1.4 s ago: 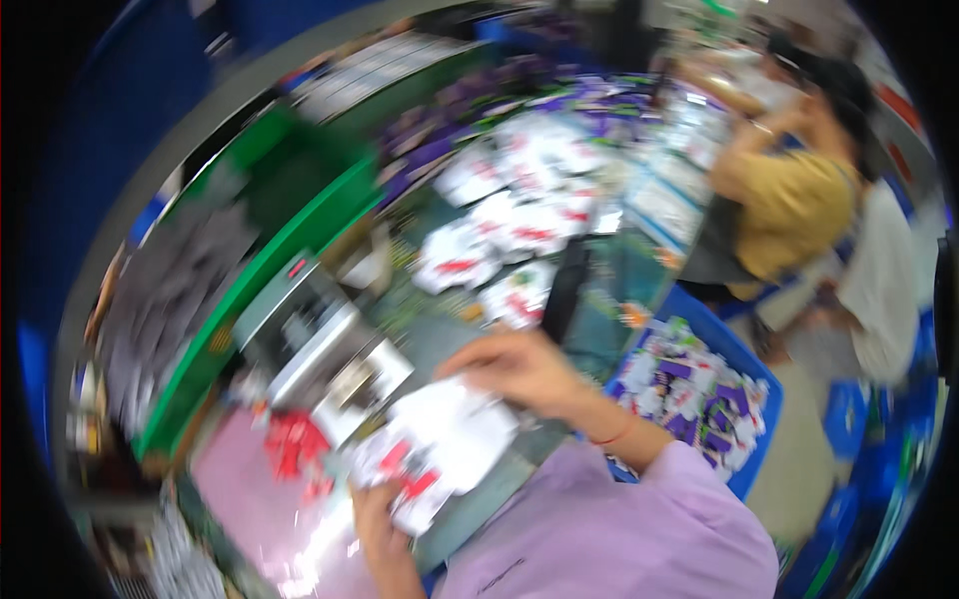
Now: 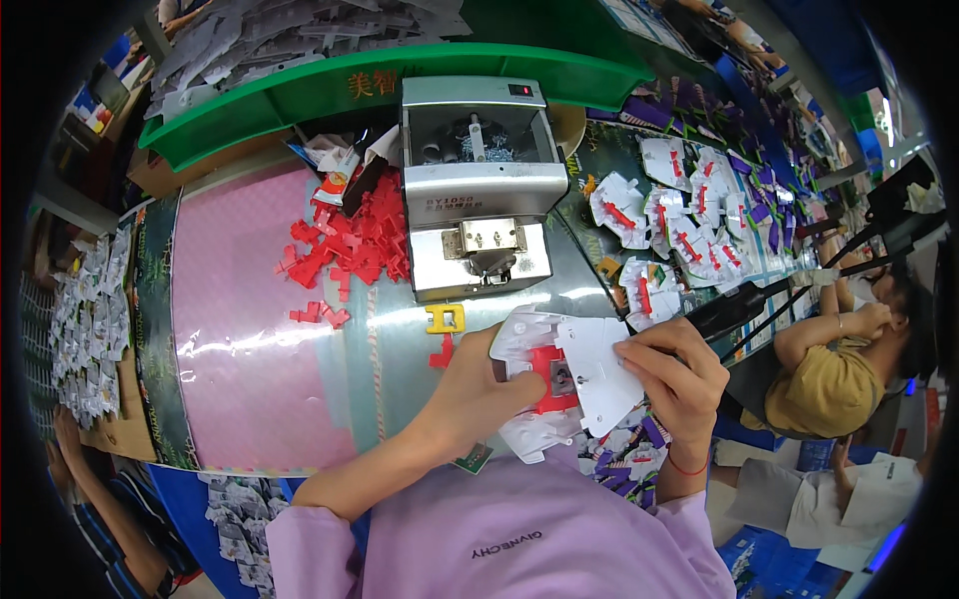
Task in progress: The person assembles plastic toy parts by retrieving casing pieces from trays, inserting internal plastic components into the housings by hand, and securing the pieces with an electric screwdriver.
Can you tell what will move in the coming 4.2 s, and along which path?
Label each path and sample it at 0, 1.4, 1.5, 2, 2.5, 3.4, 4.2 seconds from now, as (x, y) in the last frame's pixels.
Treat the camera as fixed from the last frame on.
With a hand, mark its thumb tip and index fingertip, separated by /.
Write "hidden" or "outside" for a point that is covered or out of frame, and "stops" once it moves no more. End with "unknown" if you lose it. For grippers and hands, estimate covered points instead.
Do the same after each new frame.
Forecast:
white toy housing with red inserts: (536, 386) (517, 399) (513, 401) (516, 386) (496, 353) hidden hidden
white plastic cover plate: (602, 371) (578, 390) (575, 393) (573, 372) (545, 366) (530, 357) (531, 361)
left hand: (541, 385)/(553, 347) (529, 398)/(538, 361) (525, 401)/(532, 359) (530, 397)/(541, 339) (507, 381)/(493, 325) (483, 371)/(479, 356) (497, 376)/(475, 384)
right hand: (629, 367)/(627, 347) (601, 412)/(600, 349) (591, 439)/(584, 347) (563, 433)/(580, 343) (550, 441)/(575, 351) (545, 423)/(531, 414) (542, 408)/(530, 406)

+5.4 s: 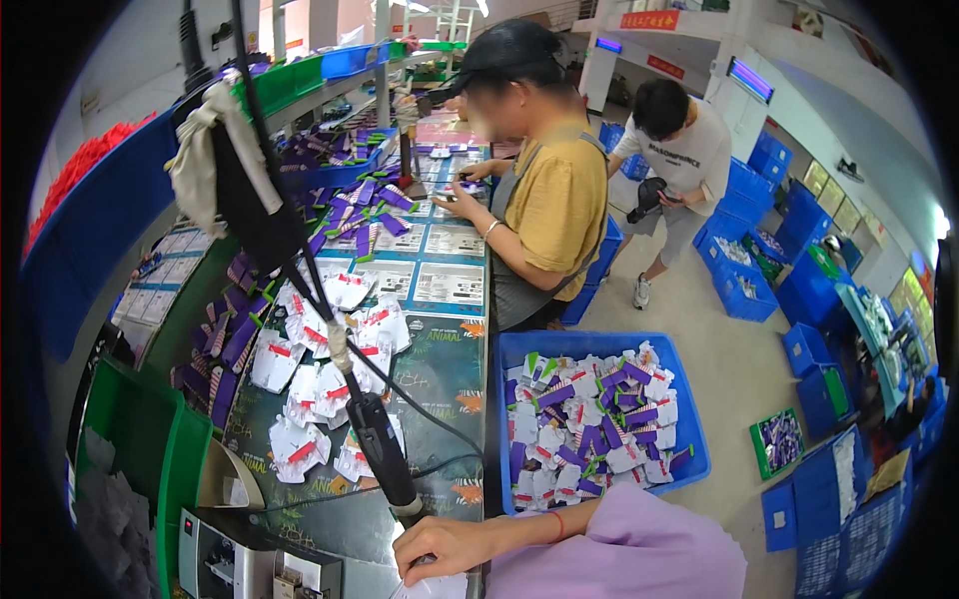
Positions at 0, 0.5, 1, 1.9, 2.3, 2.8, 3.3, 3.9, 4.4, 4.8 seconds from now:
white plastic cover plate: (432, 587) (440, 582) (420, 582) (383, 579) (386, 596) outside outside stops
black electric screwdriver: (384, 452) (384, 452) (384, 452) (374, 463) (375, 472) (329, 473) (247, 578) outside outside outside
left hand: outside outside (413, 593)/outside outside outside outside outside stops
right hand: (410, 585)/(412, 577) (414, 590)/(417, 580) (414, 595)/(412, 586) (393, 486)/(380, 440) (377, 520)/(363, 466) (349, 532)/(355, 532) outside outside outside outside

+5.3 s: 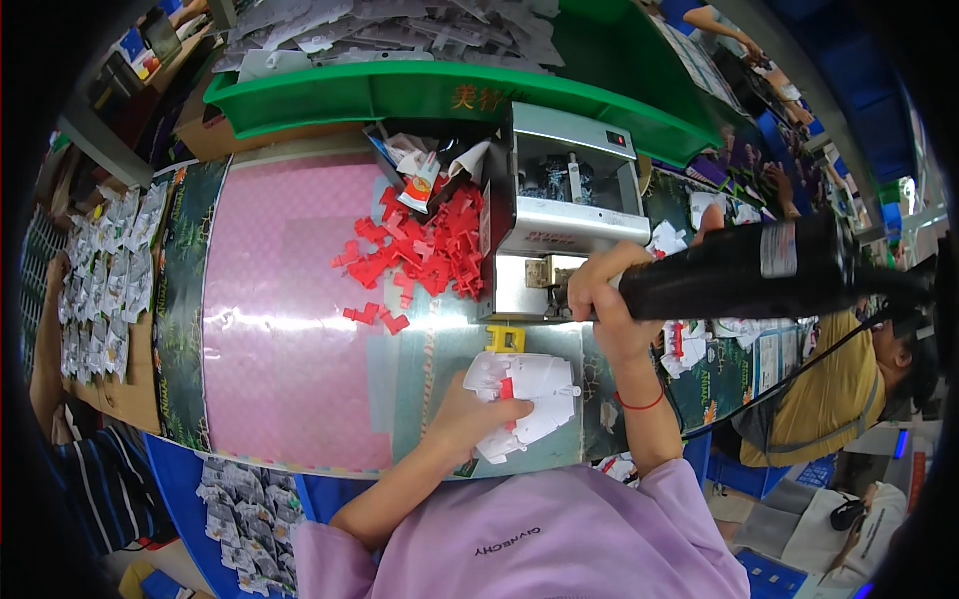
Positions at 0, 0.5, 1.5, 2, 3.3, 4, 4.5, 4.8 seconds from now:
white toy housing with red inserts: (505, 401) (521, 410) (500, 389) (502, 381) (539, 392) (741, 276) hidden hidden
white plastic cover plate: (544, 392) (560, 403) (539, 377) (540, 368) (578, 386) (754, 268) hidden hidden
black electric screwdriver: (727, 274) (730, 335) (734, 277) (742, 363) (735, 408) (710, 384) (699, 392) (682, 335)
left hand: (529, 409)/(524, 382) (546, 427)/(543, 388) (529, 400)/(518, 368) (529, 385)/(524, 359) (534, 405)/(524, 368) (725, 305)/(713, 258) (579, 376)/(594, 343) (466, 389)/(471, 344)
right hand: (581, 295)/(590, 288) (609, 411)/(581, 364) (587, 311)/(593, 277) (632, 434)/(649, 353) (675, 418)/(650, 425) (663, 388)/(655, 388) (645, 400)/(647, 382) (645, 347)/(651, 334)

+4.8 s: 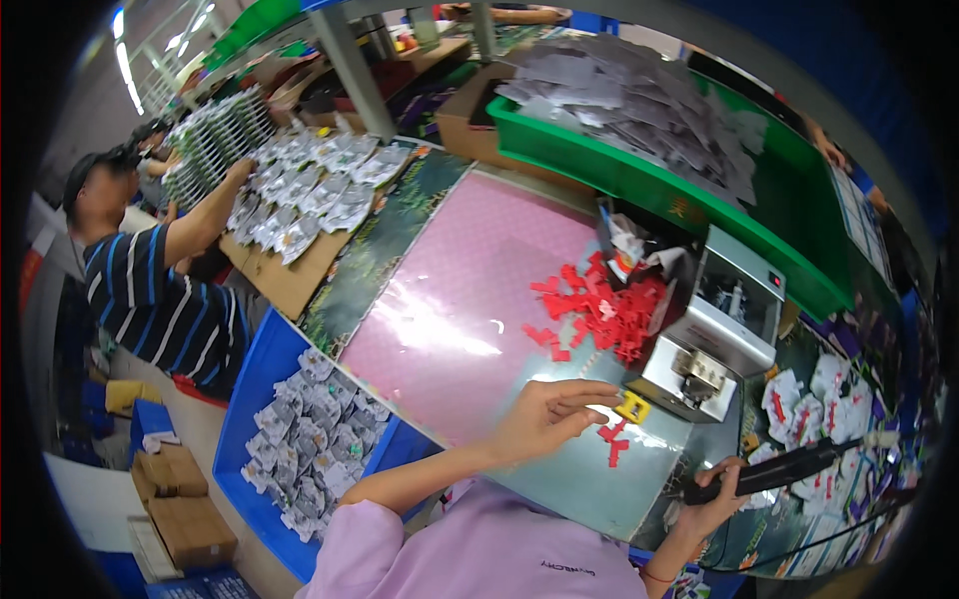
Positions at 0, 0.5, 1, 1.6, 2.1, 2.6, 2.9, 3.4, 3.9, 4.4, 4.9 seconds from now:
black electric screwdriver: (764, 473) (766, 480) (756, 504) (785, 461) (786, 477) stops
white and grey toy housing with wired circuit board: hidden hidden hidden hidden hidden (675, 418) (671, 415) (664, 421) (658, 426) (645, 436) (588, 386)
left hand: (595, 422)/(615, 393) (405, 272)/(411, 267) (354, 240)/(372, 230) (674, 326)/(687, 320) (639, 391)/(651, 369) (656, 474)/(667, 427) (650, 479)/(657, 442) (637, 475)/(643, 462) (641, 473)/(643, 454) (626, 480)/(641, 454) (578, 431)/(592, 409)
right hand: (732, 469)/(741, 462) (750, 475)/(761, 458) (747, 508)/(772, 514) (720, 492)/(774, 499) (723, 498)/(766, 492) (706, 510)/(723, 485) (663, 484)/(684, 457) (638, 505)/(642, 490) (614, 524)/(624, 513) (694, 460)/(682, 439) (691, 451)/(689, 425)

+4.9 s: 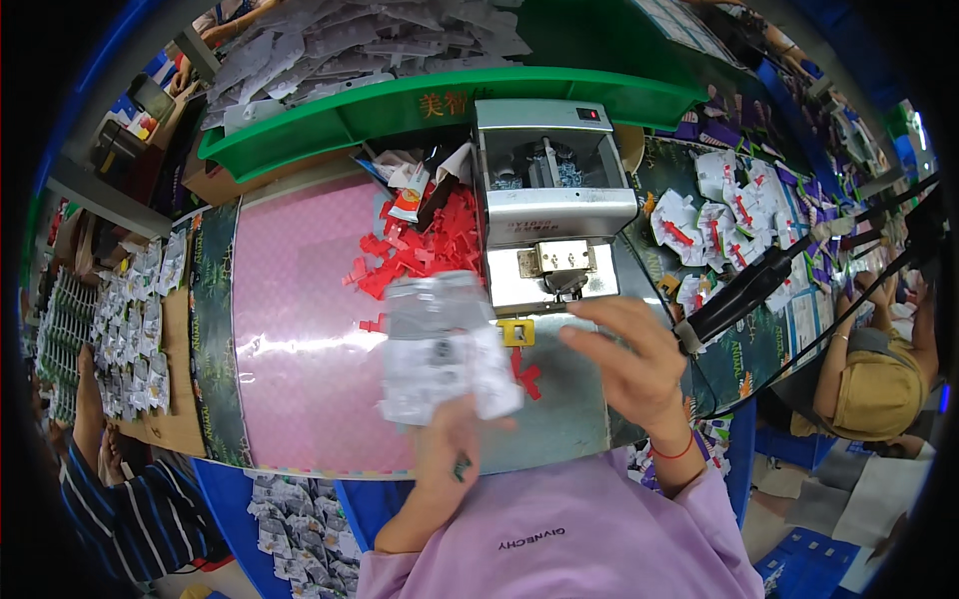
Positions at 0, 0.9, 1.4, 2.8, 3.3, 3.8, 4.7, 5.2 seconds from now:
white and grey toy housing with wired circuit board: (445, 349) (438, 351) (469, 358) (476, 377) (434, 402) (459, 455) (473, 445) (522, 462)
red plastic insert: hidden (551, 363) (542, 371) (491, 379) (451, 408) (458, 470) (469, 464) (514, 472)
red plastic insert: hidden hidden (397, 330) (397, 330) (397, 330) (380, 325) (418, 424) (490, 454)
left hand: (465, 401)/(468, 366) (455, 394)/(453, 369) (491, 397)/(484, 396) (504, 426)/(492, 399) (439, 430)/(410, 398) (439, 470)/(433, 437) (452, 458)/(462, 407) (503, 460)/(516, 425)
right hand: (596, 350)/(573, 332) (565, 391)/(554, 376) (563, 394)/(561, 385) (522, 424)/(508, 396) (480, 440)/(459, 430) (419, 343)/(411, 333) (462, 405)/(449, 402) (520, 438)/(509, 432)

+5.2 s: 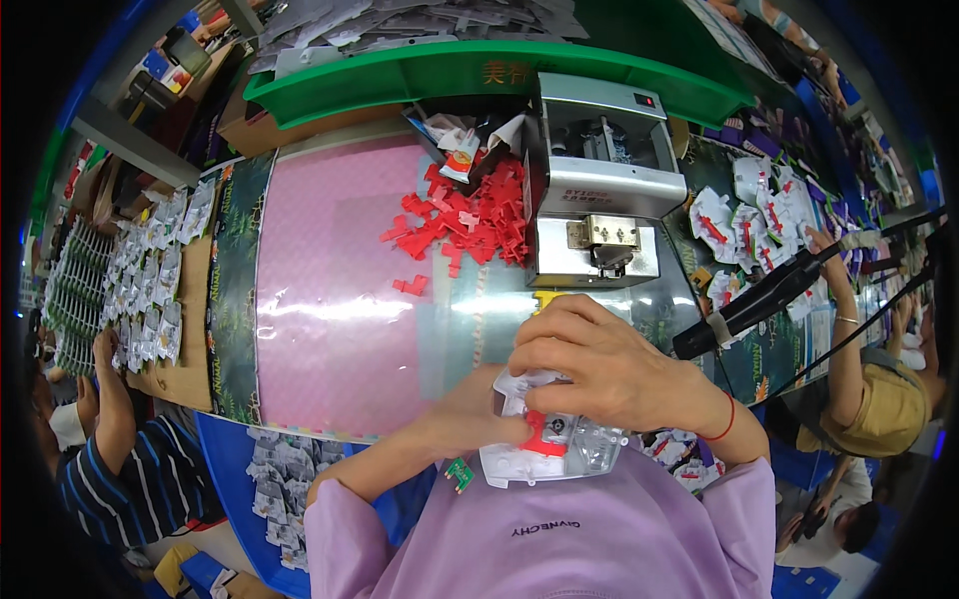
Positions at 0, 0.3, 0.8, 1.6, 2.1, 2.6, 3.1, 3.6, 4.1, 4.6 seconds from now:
white and grey toy housing with wired circuit board: (551, 434) (558, 426) (569, 392) (547, 378) (549, 370) (541, 315) (543, 324) (571, 345) (612, 357) (613, 361)
red plastic insert: (542, 445) (547, 437) (559, 406) (546, 397) (546, 392) (543, 336) (565, 336) (590, 357) (627, 378) (625, 382)
red plastic insert: (535, 415) (549, 404) (583, 365) (545, 358) (542, 352) (526, 291) (554, 294) (584, 313) (620, 326) (614, 330)
white plastic cover plate: hidden hidden hidden hidden outside (636, 212) (609, 295) (633, 321) (677, 348) (671, 347)
left hand: (533, 431)/(547, 397) (539, 417)/(555, 382) (543, 393)/(563, 361) (524, 384)/(529, 346) (523, 378)/(532, 345) (513, 324)/(513, 285) (546, 326)/(551, 291) (573, 341)/(580, 303) (608, 362)/(622, 329) (616, 363)/(631, 332)
right hand: (555, 407)/(547, 399) (561, 400)/(560, 382) (562, 356)/(550, 343) (529, 10)/(535, 4) (623, 8)/outside (683, 247)/(675, 214) (650, 321)/(637, 261) (672, 323)/(671, 283) (701, 349)/(707, 332) (695, 355)/(698, 336)

